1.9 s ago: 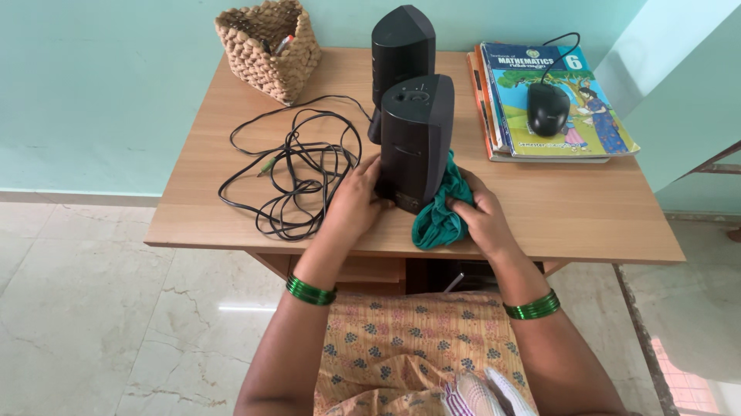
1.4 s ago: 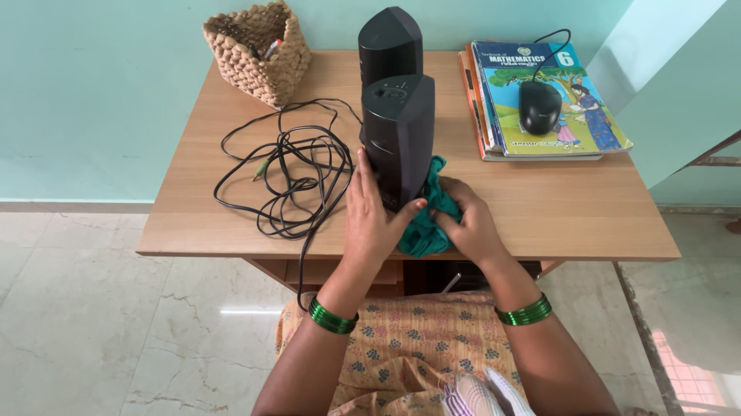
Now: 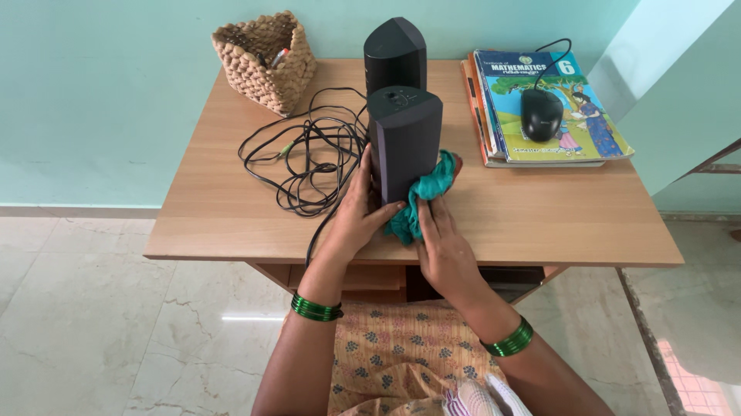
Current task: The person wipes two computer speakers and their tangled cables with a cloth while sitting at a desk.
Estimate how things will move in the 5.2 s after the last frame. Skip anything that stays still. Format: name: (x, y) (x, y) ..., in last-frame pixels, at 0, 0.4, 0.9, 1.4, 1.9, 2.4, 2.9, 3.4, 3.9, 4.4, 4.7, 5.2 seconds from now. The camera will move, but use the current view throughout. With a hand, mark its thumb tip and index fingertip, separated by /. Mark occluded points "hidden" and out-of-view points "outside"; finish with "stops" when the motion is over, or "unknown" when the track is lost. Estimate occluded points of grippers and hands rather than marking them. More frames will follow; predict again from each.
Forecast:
black computer speaker with knob: (404, 144) (388, 144) (352, 148) (327, 156) (327, 157) (337, 155) (344, 152) (376, 153) (429, 162) stops
teal cloth: (424, 194) (422, 180) (472, 190) (412, 230) (399, 228) (401, 231) (420, 232) (440, 209) (459, 236) stops
left hand: (400, 206)/(367, 147) (404, 208)/(361, 144) (386, 192)/(350, 157) (330, 173)/(343, 165) (328, 172)/(344, 164) (340, 172)/(344, 167) (354, 180)/(347, 163) (397, 197)/(372, 160) (424, 225)/(388, 153) stops
right hand: (417, 240)/(422, 195) (436, 188)/(433, 144) (497, 191)/(491, 159) (417, 238)/(406, 197) (399, 233)/(394, 192) (402, 236)/(394, 195) (423, 223)/(417, 204) (453, 193)/(453, 151) (467, 209)/(458, 183) (466, 210)/(456, 191) stops

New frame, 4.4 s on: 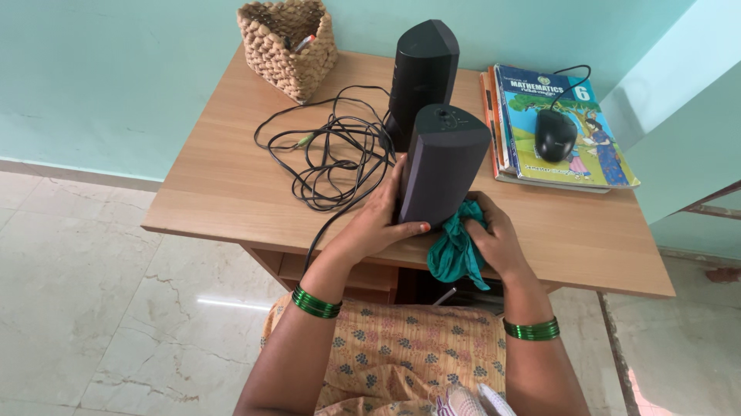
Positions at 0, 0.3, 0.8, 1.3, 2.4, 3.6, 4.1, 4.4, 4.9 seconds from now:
teal cloth: (457, 246) (458, 247) (459, 247) (461, 247) (465, 249) (446, 248) (467, 226) (508, 129) (460, 234)
left hand: (430, 230)/(402, 153) (434, 229)/(401, 156) (432, 231)/(401, 158) (432, 232)/(401, 160) (430, 237)/(399, 162) (425, 227)/(396, 161) stops
right hand: (469, 220)/(460, 200) (471, 219)/(462, 200) (471, 220)/(463, 200) (473, 222)/(464, 200) (476, 222)/(471, 193) (453, 233)/(468, 197) (482, 217)/(484, 194) (516, 150)/(526, 109) (464, 220)/(462, 192)

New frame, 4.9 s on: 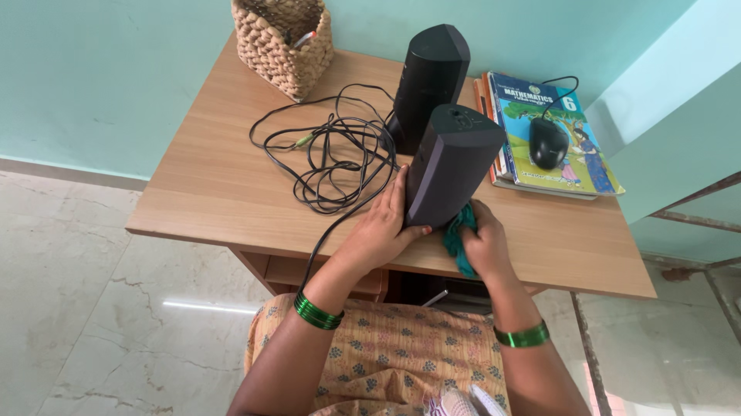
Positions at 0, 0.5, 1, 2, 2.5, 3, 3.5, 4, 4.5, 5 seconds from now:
black computer speaker with knob: (453, 165) (456, 157) (450, 145) stops
teal cloth: (461, 238) (483, 243) (456, 258) (458, 251) (457, 251) (429, 243) (368, 246) (394, 238) stops
tangled black cable with plug: (336, 162) (336, 162) (336, 162) (340, 188) (323, 184) (327, 171) (326, 165) stops
left hand: (430, 230)/(398, 165) (445, 221)/(403, 166) (407, 249)/(402, 207) (305, 319)/(297, 318) (278, 241)/(286, 242) (294, 213)/(301, 210) (309, 213)/(315, 209) (312, 218)/(317, 216) (309, 215)/(313, 207) (308, 217)/(315, 209)
right hand: (466, 225)/(464, 197) (497, 240)/(492, 224) (467, 262)/(455, 218) (467, 251)/(461, 218) (464, 250)/(457, 230) (445, 247)/(441, 219) (377, 250)/(368, 221) (391, 230)/(392, 218) (395, 227)/(398, 210) (399, 228)/(398, 210)

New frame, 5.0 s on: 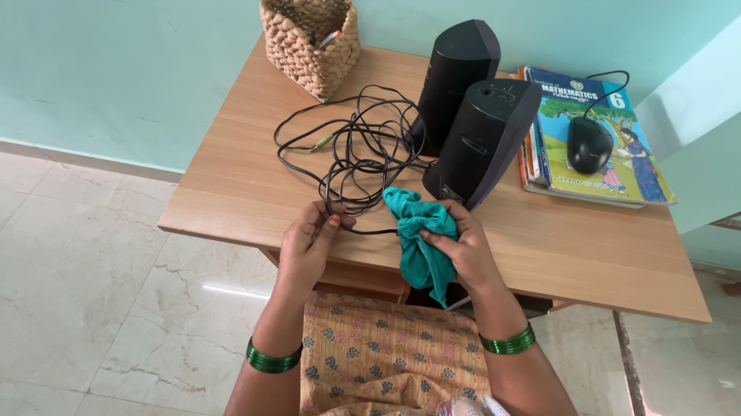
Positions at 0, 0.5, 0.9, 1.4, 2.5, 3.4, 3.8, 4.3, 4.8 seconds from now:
teal cloth: (424, 238) (444, 226) (435, 235) (429, 237) (405, 246) (435, 232) (447, 246) (439, 234) (436, 224)
left hand: (335, 217)/(341, 209) (336, 220)/(343, 214) (339, 219)/(346, 219) (337, 216)/(342, 219) (343, 218)/(332, 197) (348, 219)/(333, 199) (351, 222)/(335, 201) (346, 223)/(330, 202) (345, 227)/(328, 206)
right hand: (426, 232)/(426, 213) (455, 218)/(453, 206) (444, 227)/(444, 209) (434, 232)/(435, 210) (409, 240)/(414, 214) (440, 228)/(444, 218) (447, 239)/(454, 220) (443, 226)/(443, 216) (444, 208)/(451, 192)

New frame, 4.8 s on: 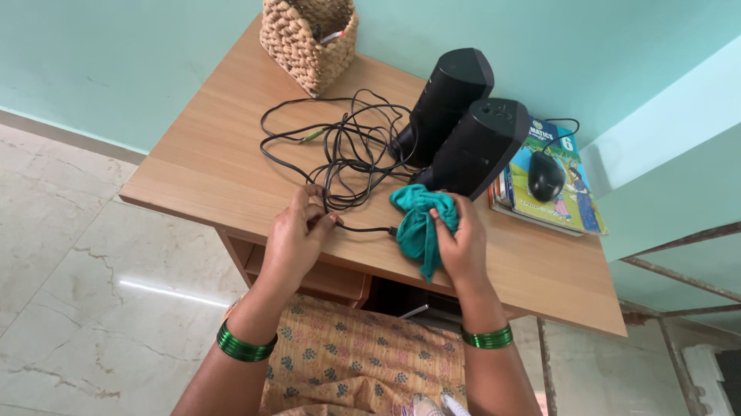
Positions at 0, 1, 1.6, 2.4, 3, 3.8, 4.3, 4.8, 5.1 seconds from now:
teal cloth: (423, 223) (494, 251) (491, 249) (492, 248) (489, 247) (489, 248) (453, 244) (393, 246) (393, 246)
tangled black cable with plug: (343, 159) (352, 159) (352, 159) (351, 157) (352, 156) (358, 154) (354, 151) stops
left hand: (335, 217)/(319, 193) (337, 215)/(323, 193) (332, 210)/(323, 189) (332, 210)/(323, 192) (335, 209)/(325, 192) (373, 224)/(365, 199) (367, 221)/(360, 197) (366, 225)/(358, 203) (369, 224)/(359, 204)
right hand: (432, 209)/(440, 195) (504, 240)/(517, 236) (498, 239)/(513, 231) (497, 238)/(513, 230) (489, 242)/(507, 231) (490, 243)/(507, 231) (458, 243)/(469, 228) (403, 253)/(401, 230) (397, 253)/(395, 232)

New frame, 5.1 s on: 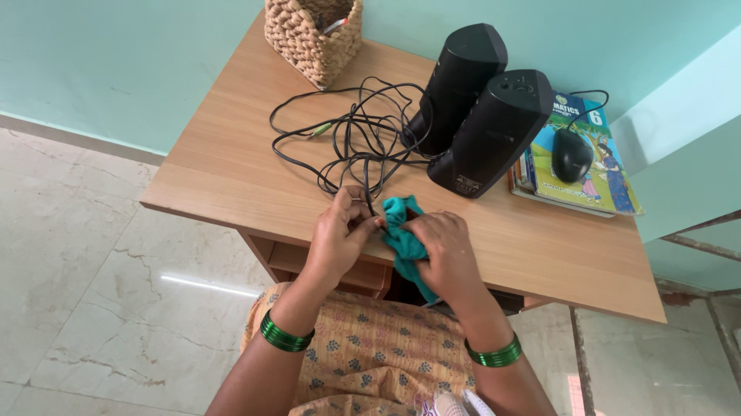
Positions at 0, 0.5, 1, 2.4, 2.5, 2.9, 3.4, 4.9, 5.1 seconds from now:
teal cloth: (404, 240) (405, 245) (402, 238) (435, 233) (436, 235) (410, 257) (401, 261) (445, 201) (455, 195)
tangled black cable with plug: (357, 148) (358, 147) (365, 153) (367, 155) (366, 156) (372, 155) (370, 161) (361, 167) (367, 174)
left hand: (379, 219)/(367, 199) (379, 218)/(369, 198) (378, 241)/(391, 217) (391, 258)/(398, 244) (392, 254)/(400, 243) (387, 225)/(391, 212) (390, 241)/(388, 234) (399, 289)/(398, 271) (394, 291)/(393, 273)
right hand: (409, 247)/(405, 226) (402, 249)/(405, 230) (411, 224)/(413, 210) (444, 222)/(465, 201) (444, 227)/(467, 206) (407, 263)/(425, 245) (400, 262)/(415, 247) (458, 187)/(464, 168) (469, 179)/(474, 161)

